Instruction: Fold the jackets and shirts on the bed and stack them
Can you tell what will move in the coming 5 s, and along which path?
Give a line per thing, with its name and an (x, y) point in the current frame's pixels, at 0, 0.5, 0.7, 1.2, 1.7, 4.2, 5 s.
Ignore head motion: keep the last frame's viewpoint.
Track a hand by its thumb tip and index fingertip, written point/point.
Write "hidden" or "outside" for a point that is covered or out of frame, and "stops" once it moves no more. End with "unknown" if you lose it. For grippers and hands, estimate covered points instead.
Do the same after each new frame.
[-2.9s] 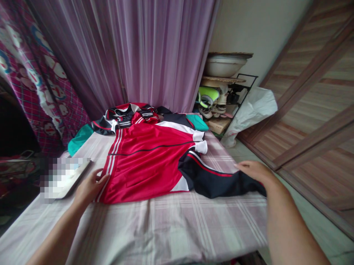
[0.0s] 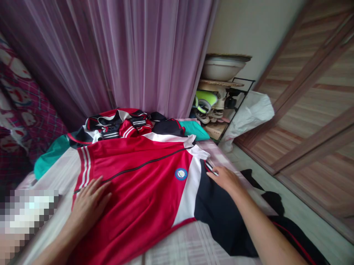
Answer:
red, white and navy zip jacket: (143, 180) (146, 183) (146, 182) (143, 188) (141, 188) (141, 190) (144, 183)
left hand: (107, 192)/(108, 183) (115, 220)/(117, 201) (120, 226)/(118, 202) (100, 237)/(105, 218) outside/(100, 251) (79, 183)/(76, 180) unknown
right hand: (208, 172)/(211, 173) (223, 172)/(222, 173) (223, 173)/(224, 172) (204, 219)/(201, 211) (208, 233)/(199, 213) (202, 165)/(203, 158) (187, 127)/(186, 126)

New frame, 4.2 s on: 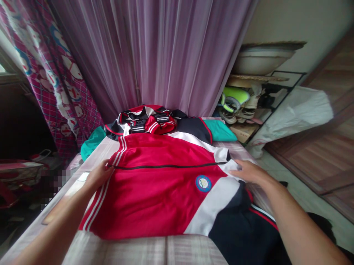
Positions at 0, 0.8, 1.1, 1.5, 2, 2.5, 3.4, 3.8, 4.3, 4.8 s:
red, white and navy zip jacket: (163, 180) (164, 174) (167, 171) (166, 172) (167, 171) (168, 171) (168, 172) (168, 174) (168, 177) (167, 174)
right hand: (227, 166)/(228, 159) (211, 124)/(211, 123) (204, 132)/(209, 125) (205, 180)/(208, 168) (245, 188)/(244, 185) (261, 193)/(257, 193) (224, 183)/(222, 173) (199, 216)/(197, 213) (203, 223)/(204, 229) (188, 179)/(187, 168)

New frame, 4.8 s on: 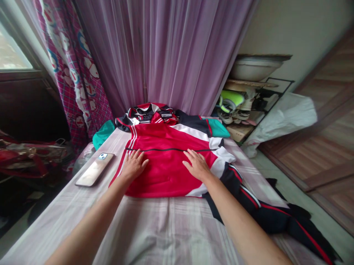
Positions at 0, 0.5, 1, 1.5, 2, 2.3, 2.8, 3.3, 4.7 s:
left hand: (147, 161)/(146, 155) (152, 164)/(148, 155) (150, 164)/(147, 154) (129, 151)/(127, 151) (132, 152)/(127, 153) (128, 149)/(125, 150) (128, 157)/(122, 153) (127, 163)/(124, 155) (147, 167)/(144, 157)
right hand: (186, 162)/(185, 154) (202, 157)/(204, 150) (204, 156)/(208, 151) (222, 149)/(223, 150) (213, 148)/(215, 142) (191, 161)/(193, 154) (190, 161)/(194, 154) (161, 181)/(160, 169) (163, 184)/(163, 172)

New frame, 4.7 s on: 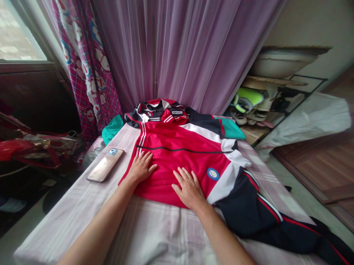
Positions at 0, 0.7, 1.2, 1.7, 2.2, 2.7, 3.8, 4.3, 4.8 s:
right hand: (173, 184)/(172, 172) (225, 171)/(227, 165) (260, 182)/(260, 183) (251, 177)/(250, 174) (260, 178)/(258, 179) (224, 161)/(221, 153) (207, 184)/(207, 187) (214, 190)/(211, 193) (197, 180)/(197, 168)

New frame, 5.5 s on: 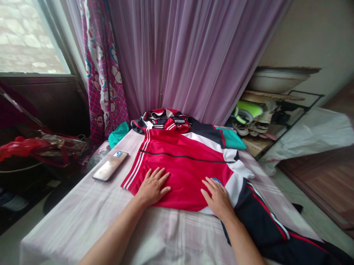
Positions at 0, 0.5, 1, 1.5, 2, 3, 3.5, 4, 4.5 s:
left hand: (171, 188)/(170, 174) (162, 181)/(163, 179) (147, 188)/(150, 181) (145, 187)/(147, 184) (137, 184)/(140, 179) (129, 182)/(129, 176) (130, 182)/(129, 176) (131, 183)/(132, 178) (128, 183)/(132, 177)
right hand: (203, 189)/(201, 181) (204, 188)/(201, 181) (215, 195)/(210, 188) (216, 195)/(210, 190) stops

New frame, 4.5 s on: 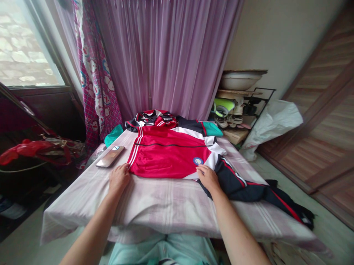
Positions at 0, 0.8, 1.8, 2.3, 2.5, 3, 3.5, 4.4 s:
red, white and navy zip jacket: (169, 152) (168, 152) (169, 152) (171, 153) (170, 153) (171, 151) (170, 145) (168, 142)
left hand: (126, 168)/(130, 165) (127, 169)/(130, 165) (127, 168)/(130, 165) (129, 169)/(131, 167) (129, 172)/(132, 167) (128, 169)/(130, 168) (134, 144)/(133, 147) (136, 150)/(131, 146)
right hand: (199, 169)/(194, 168) (237, 175)/(234, 173) (229, 167)/(228, 159) (210, 162)/(212, 158) (213, 166)/(212, 164) (222, 185)/(223, 187) (206, 141)/(207, 144) (219, 130)/(220, 133)

